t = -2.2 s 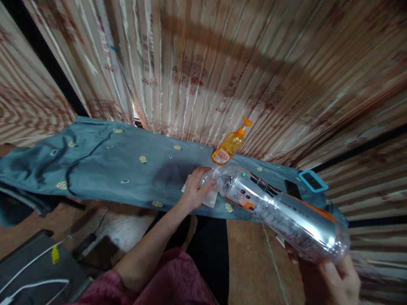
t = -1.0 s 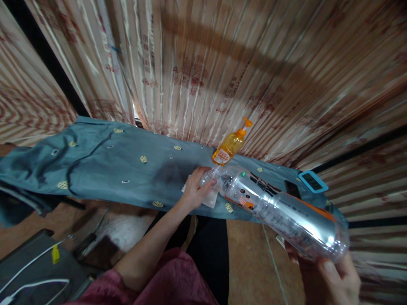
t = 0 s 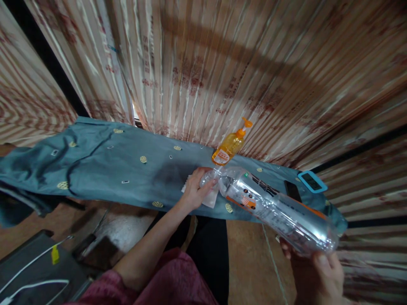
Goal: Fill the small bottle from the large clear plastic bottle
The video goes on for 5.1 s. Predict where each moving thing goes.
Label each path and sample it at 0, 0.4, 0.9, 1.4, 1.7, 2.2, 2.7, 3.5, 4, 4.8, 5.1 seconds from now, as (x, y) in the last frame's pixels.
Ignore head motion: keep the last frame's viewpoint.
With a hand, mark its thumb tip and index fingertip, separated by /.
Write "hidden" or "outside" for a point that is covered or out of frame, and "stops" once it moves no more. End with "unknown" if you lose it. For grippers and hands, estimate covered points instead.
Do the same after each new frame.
large clear bottle with orange label: (275, 209) (258, 203) (242, 202) (219, 201) (190, 201) (166, 173) (169, 170) (172, 165) stops
white bottle cap: hidden hidden hidden (240, 190) (240, 190) (240, 190) (239, 190) (177, 129) (174, 141) stops
left hand: (215, 179)/(214, 174) (216, 178)/(214, 168) (217, 178)/(215, 166) (193, 183)/(192, 166) (185, 214)/(179, 191) (176, 185)/(166, 176) unknown
right hand: (313, 244)/(306, 223) (290, 234)/(282, 220) (263, 223)/(248, 216) (238, 222)/(218, 216) (214, 215)/(194, 216) (206, 210)/(201, 208) (234, 186)/(238, 184) (169, 143)/(181, 136) (171, 149)/(177, 143) (173, 154)/(173, 147) (172, 156)/(174, 149)

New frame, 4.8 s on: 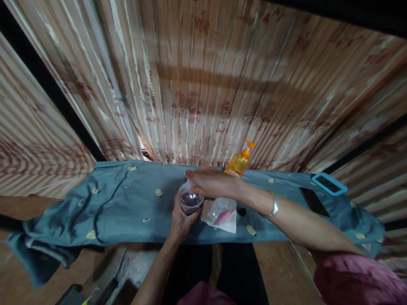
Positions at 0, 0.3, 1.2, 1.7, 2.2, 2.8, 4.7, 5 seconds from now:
large clear bottle with orange label: (190, 200) (191, 199) (188, 197) (166, 167) stops
small clear bottle with pink label: (222, 211) (222, 211) (222, 211) (222, 211) (222, 211) (253, 196) (243, 204) (247, 205)
white bottle cap: (190, 183) (192, 184) (192, 181) (164, 149) stops
black bottle cap: (242, 211) (242, 211) (242, 211) (242, 211) (242, 211) (242, 211) (228, 196) (227, 193)
left hand: (198, 208)/(183, 191) (198, 207)/(183, 190) (197, 204)/(182, 188) (175, 172)/(159, 164) (175, 177)/(155, 162) (224, 219)/(208, 194) (229, 213)/(221, 198) (229, 212)/(221, 198)
right hand: (191, 190)/(190, 182) (191, 192)/(191, 183) (188, 189)/(190, 172) (256, 226)/(256, 209) (249, 242)/(249, 230) (238, 217)/(242, 210) (223, 203)/(226, 198) (220, 197)/(230, 198)

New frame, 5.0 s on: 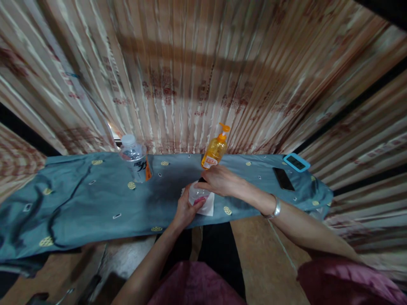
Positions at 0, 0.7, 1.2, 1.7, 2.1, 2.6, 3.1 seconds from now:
white paper tissue: (205, 205) (205, 205) (207, 206) (215, 195) (213, 193) (214, 195) (204, 194)
left hand: (205, 199)/(198, 186) (204, 199)/(196, 185) (205, 197)/(196, 187) (205, 194)/(196, 183) (202, 201)/(190, 180) (206, 215)/(193, 190) (204, 214)/(194, 191)
right hand: (194, 186)/(204, 185) (197, 184)/(203, 183) (202, 198)/(205, 194) (211, 188)/(209, 184) (199, 191)/(201, 183) (203, 198)/(205, 183) (209, 199)/(210, 181)

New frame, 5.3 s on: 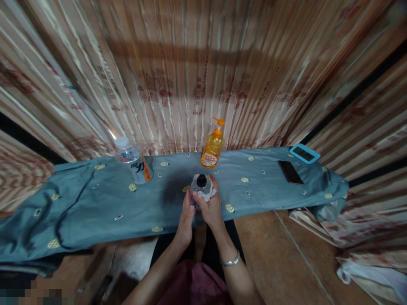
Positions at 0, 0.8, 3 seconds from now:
small clear bottle with pink label: (202, 190) (200, 193) (213, 163)
black bottle cap: (202, 180) (200, 181) (217, 151)
white paper tissue: (205, 193) (204, 207) (232, 181)
left hand: (191, 206)/(189, 190) (206, 207)/(193, 186) (215, 169)/(211, 160)
right hand: (194, 191)/(207, 175) (194, 203)/(200, 194) (234, 183)/(237, 182)

